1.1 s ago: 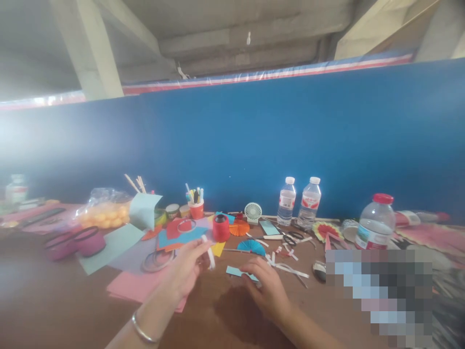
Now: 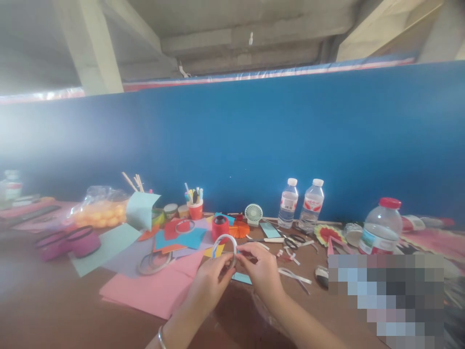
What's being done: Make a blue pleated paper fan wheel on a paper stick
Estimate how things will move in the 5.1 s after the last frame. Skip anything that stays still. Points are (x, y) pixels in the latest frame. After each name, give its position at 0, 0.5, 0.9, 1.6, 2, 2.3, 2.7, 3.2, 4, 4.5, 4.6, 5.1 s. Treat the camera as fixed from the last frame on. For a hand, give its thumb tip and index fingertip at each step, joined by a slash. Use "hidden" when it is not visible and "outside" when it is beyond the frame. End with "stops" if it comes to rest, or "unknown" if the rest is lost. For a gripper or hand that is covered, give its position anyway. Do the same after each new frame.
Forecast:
thin white double-sided tape roll: (225, 250) (230, 278) (234, 270) (240, 274) (227, 275) (233, 265) (232, 262) (230, 263) (226, 264) (165, 267) stops
short white tape strip: hidden hidden hidden hidden hidden hidden hidden hidden hidden (256, 258) (254, 260) (246, 272)
left hand: (233, 269)/(237, 258) (232, 261)/(241, 262) (239, 274)/(235, 282) (234, 268)/(231, 286) (236, 270)/(232, 280) (234, 271)/(235, 279) (235, 271)/(238, 278) (230, 280)/(242, 274) (219, 259)/(222, 273) (171, 281)/(175, 274) (183, 275)/(189, 261) (231, 248)/(232, 254)
right hand: (239, 255)/(237, 252) (240, 258)/(240, 260) (245, 247)/(246, 253) (260, 230)/(263, 236) (253, 238)/(267, 229) (256, 240)/(262, 217) (242, 267)/(234, 272) (241, 268)/(241, 270) (239, 260)/(241, 267) (249, 246)/(247, 237) (248, 249)/(246, 239) (239, 262)/(240, 250)

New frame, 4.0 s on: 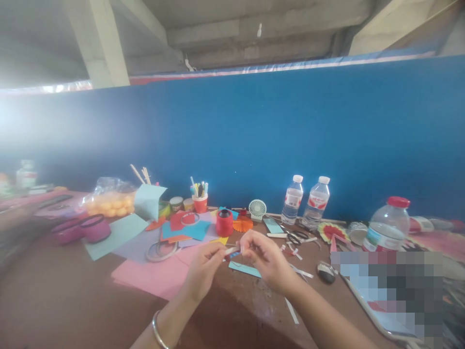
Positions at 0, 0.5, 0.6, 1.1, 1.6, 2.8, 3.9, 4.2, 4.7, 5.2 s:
light blue folded paper strip: (245, 269) (245, 269) (245, 269) (245, 269) (245, 269) (234, 251) (238, 236) stops
thin white double-sided tape roll: (230, 254) (171, 255) stops
short white tape strip: hidden (259, 249) (258, 250) (249, 262) (237, 240) (237, 249) (242, 253) stops
left hand: (224, 248)/(226, 262) (177, 267)/(181, 261) (189, 262)/(194, 250) (235, 239)/(235, 244) (225, 238)/(229, 233) (235, 248)/(235, 244) (244, 257)/(245, 256) stops
right hand: (244, 249)/(245, 256) (254, 237)/(251, 228) (252, 240)/(250, 230) (243, 252)/(244, 241) (248, 241)/(251, 247) (241, 248)/(243, 257) (246, 252)/(247, 258) stops

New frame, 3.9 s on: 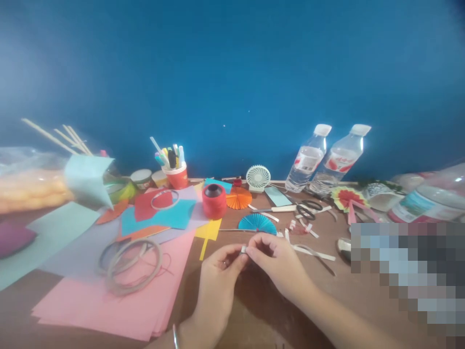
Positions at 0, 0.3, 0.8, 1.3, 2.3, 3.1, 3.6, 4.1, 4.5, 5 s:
left hand: (248, 256)/(248, 251) (248, 255)/(248, 252) (248, 256)/(247, 252) (248, 256)/(248, 250) (230, 245)/(233, 249) (226, 244)/(231, 249) (224, 243)/(229, 248) (225, 243)/(230, 252) (224, 242)/(229, 244) (221, 244)/(225, 246)
right hand: (249, 249)/(252, 258) (250, 249)/(251, 257) (250, 250)/(252, 258) (252, 249)/(254, 256) (253, 248)/(253, 254) (251, 250)/(252, 255) (253, 249)/(252, 255) (253, 248)/(254, 255) (252, 249)/(252, 251) (252, 248)/(254, 248)

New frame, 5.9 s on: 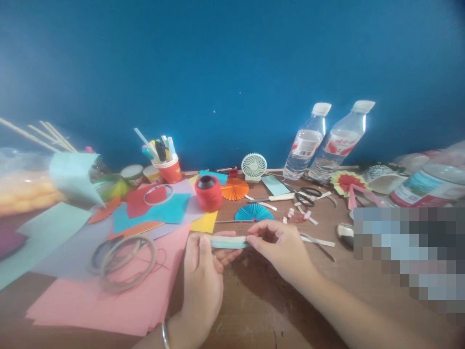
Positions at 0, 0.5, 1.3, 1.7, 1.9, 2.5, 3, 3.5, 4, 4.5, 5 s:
light blue folded paper strip: (230, 242) (230, 242) (229, 240) (234, 227) (233, 230) (232, 237) (229, 236) (249, 254) (236, 237) (237, 234) (218, 259)
short white tape strip: (230, 239) (230, 238) (229, 236) (234, 223) (233, 227) (232, 233) (229, 234) hidden hidden hidden hidden
black-handled scissors: (301, 195) (301, 195) (301, 195) (301, 195) (301, 195) (301, 195) (303, 201) (325, 206) (336, 191) (274, 240) (258, 268)
small light blue paper rectangle: (274, 185) (274, 185) (274, 185) (274, 185) (274, 185) (274, 185) (276, 182) (297, 183) (288, 210) stops
left hand: (209, 235)/(215, 241) (207, 232)/(216, 231) (205, 233)/(213, 232) (213, 228)/(208, 218) (215, 228)/(215, 224) (217, 230)/(216, 228) (216, 233)/(214, 230) (224, 250)/(235, 228) (234, 242)/(228, 226) (231, 240)/(225, 227) (230, 233)/(229, 237)
right hand: (250, 238)/(249, 236) (255, 232)/(254, 230) (248, 240)/(244, 239) (254, 228)/(251, 218) (251, 229)/(249, 220) (302, 200)/(294, 196) (307, 200)/(309, 200) (322, 201)/(332, 194) (325, 192)/(332, 181) (245, 234)/(250, 235) (236, 252)/(242, 249)

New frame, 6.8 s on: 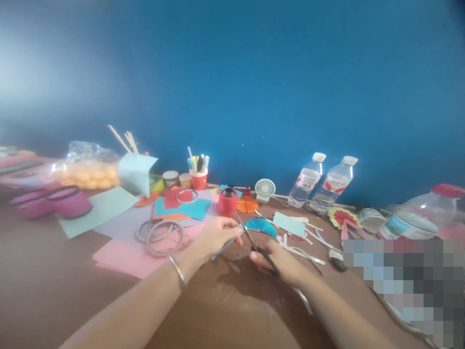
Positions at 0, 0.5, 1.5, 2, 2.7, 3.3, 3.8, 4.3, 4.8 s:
light blue folded paper strip: (224, 248) (230, 239) (255, 233) (251, 255) (252, 256) (257, 256) (259, 247) (262, 245) (257, 251)
short white tape strip: hidden hidden (256, 225) (252, 255) (255, 256) (259, 255) (258, 244) (258, 246) (259, 248)
black-handled scissors: (254, 247) (276, 228) (297, 227) stops
left hand: (241, 229)/(239, 242) (241, 221)/(242, 230) (241, 240)/(252, 236) (249, 235)/(247, 237) (255, 245)/(252, 246) (250, 232)/(250, 239) (246, 228)/(246, 233) (252, 238)/(254, 239) (250, 240)/(253, 243)
right hand: (248, 253)/(267, 271) (264, 235)/(272, 238) (253, 232)/(252, 238) (252, 238)/(252, 243) (259, 230)/(260, 241) (251, 236)/(253, 246) (254, 233)/(255, 245) (259, 239)/(251, 237) (257, 240)/(252, 243)

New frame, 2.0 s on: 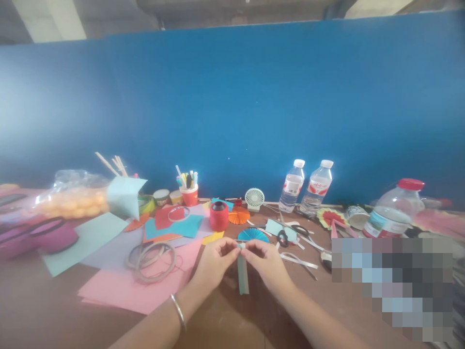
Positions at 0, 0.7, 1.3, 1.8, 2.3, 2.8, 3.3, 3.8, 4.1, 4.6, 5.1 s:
light blue folded paper strip: (243, 269) (244, 271) (249, 270) (250, 261) (253, 257) (249, 264) (251, 266) (241, 241) (236, 237) (238, 252) (242, 266)
short white tape strip: (244, 269) (247, 271) (250, 269) (249, 257) (249, 259) (250, 261) (251, 263) (270, 229) (287, 225) hidden hidden
left hand: (239, 249)/(239, 251) (246, 258)/(243, 260) (240, 246)/(241, 253) (236, 242)/(237, 247) (243, 252)/(245, 252) (241, 254)/(244, 257) (242, 253)/(244, 257) (228, 239)/(229, 241) (226, 238)/(223, 239) (238, 254)/(234, 247) (235, 265)/(239, 260)
right hand: (243, 252)/(244, 257) (248, 243)/(251, 254) (241, 249)/(245, 260) (245, 246)/(247, 259) (249, 252)/(241, 251) (248, 253)/(244, 256) (248, 251)/(245, 255) (275, 225)/(275, 231) (294, 218)/(294, 216) (249, 254)/(247, 253) (249, 278)/(246, 250)

